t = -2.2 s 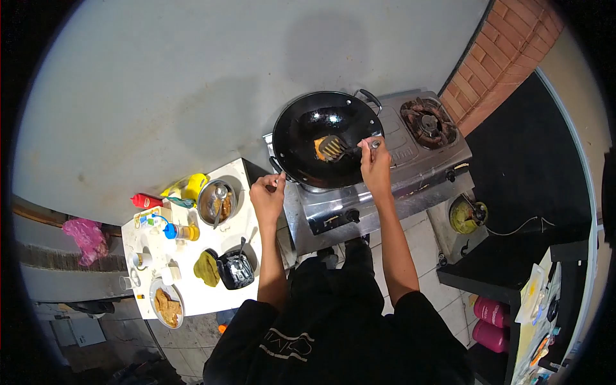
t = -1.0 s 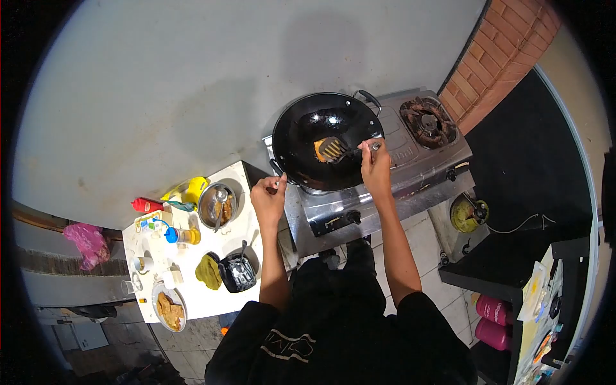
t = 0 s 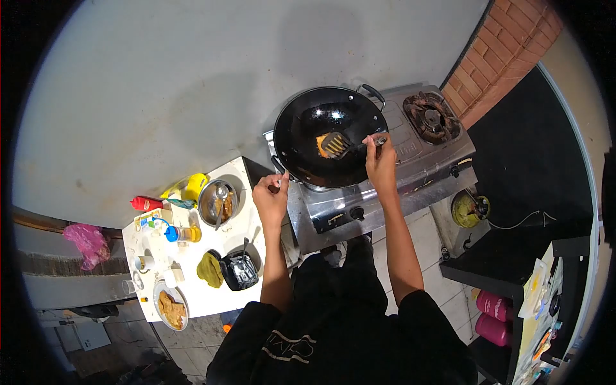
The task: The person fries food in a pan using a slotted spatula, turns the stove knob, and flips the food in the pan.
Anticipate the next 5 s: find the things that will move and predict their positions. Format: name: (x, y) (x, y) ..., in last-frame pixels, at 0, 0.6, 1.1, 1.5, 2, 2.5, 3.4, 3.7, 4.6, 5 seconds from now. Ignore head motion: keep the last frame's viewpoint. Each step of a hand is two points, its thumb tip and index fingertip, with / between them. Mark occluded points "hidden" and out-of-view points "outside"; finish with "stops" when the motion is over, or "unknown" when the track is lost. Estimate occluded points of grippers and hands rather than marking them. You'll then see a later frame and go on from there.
metal slotted spatula: (351, 146) (351, 141) (368, 128) (352, 131) (342, 120) (345, 127) (353, 143) stops
square piece of golden fried food: (327, 145) (327, 145) (327, 145) (314, 145) (304, 138) (329, 145) stops
left hand: (288, 174)/(281, 177) (287, 175)/(280, 177) (287, 177)/(283, 180) (287, 177)/(281, 181) (284, 178)/(280, 181) (277, 185)/(274, 186) (289, 181)/(284, 181) (290, 182)/(284, 181) (286, 175)/(282, 180) (286, 174)/(282, 178)
right hand: (369, 138)/(372, 139) (370, 128)/(371, 131) (376, 115)/(378, 114) (366, 113)/(366, 117) (363, 99)/(361, 102) (360, 108)/(361, 109) (373, 131)/(373, 133) (372, 132)/(372, 133) (374, 133)/(373, 135) (377, 131)/(376, 133)

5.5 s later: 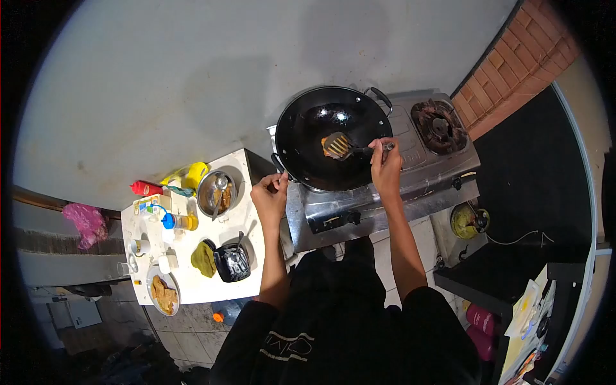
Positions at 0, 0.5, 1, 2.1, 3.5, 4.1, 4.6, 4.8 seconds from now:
metal slotted spatula: (356, 148) (355, 148) (359, 149) (354, 146) (361, 141) (346, 140) (366, 145) (362, 146)
square piece of golden fried food: (333, 145) (333, 145) (333, 145) (333, 145) (325, 147) (311, 147) (331, 147) (331, 147)
right hand: (377, 142)/(379, 143) (374, 142)/(375, 141) (379, 143)/(379, 143) (375, 140)/(374, 141) (374, 133)/(375, 132) (363, 138)/(364, 135) (382, 132)/(382, 135) (376, 133)/(378, 136)

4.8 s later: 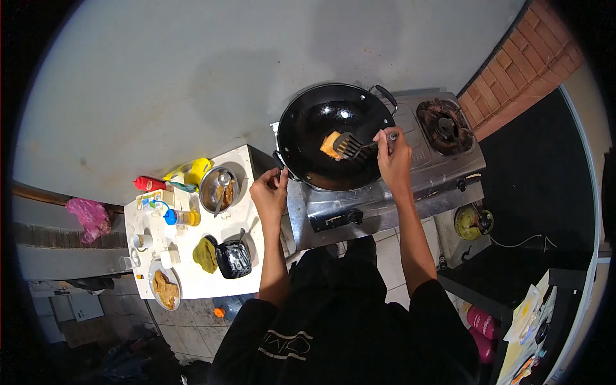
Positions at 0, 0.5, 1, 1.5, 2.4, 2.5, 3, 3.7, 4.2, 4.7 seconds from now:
metal slotted spatula: (365, 145) (365, 131) (361, 135) (344, 144) (355, 145) (357, 144) stops
square piece of golden fried food: (333, 145) (331, 147) (319, 150) (315, 159) (338, 140) stops
right hand: (380, 133)/(382, 136) (379, 126)/(379, 126) (385, 129)/(384, 129) (362, 139)/(362, 138) (370, 143)/(372, 142) (375, 141)/(376, 140) (379, 143)/(380, 141) (378, 140)/(380, 138) (379, 135)/(380, 135) (380, 135)/(381, 135)

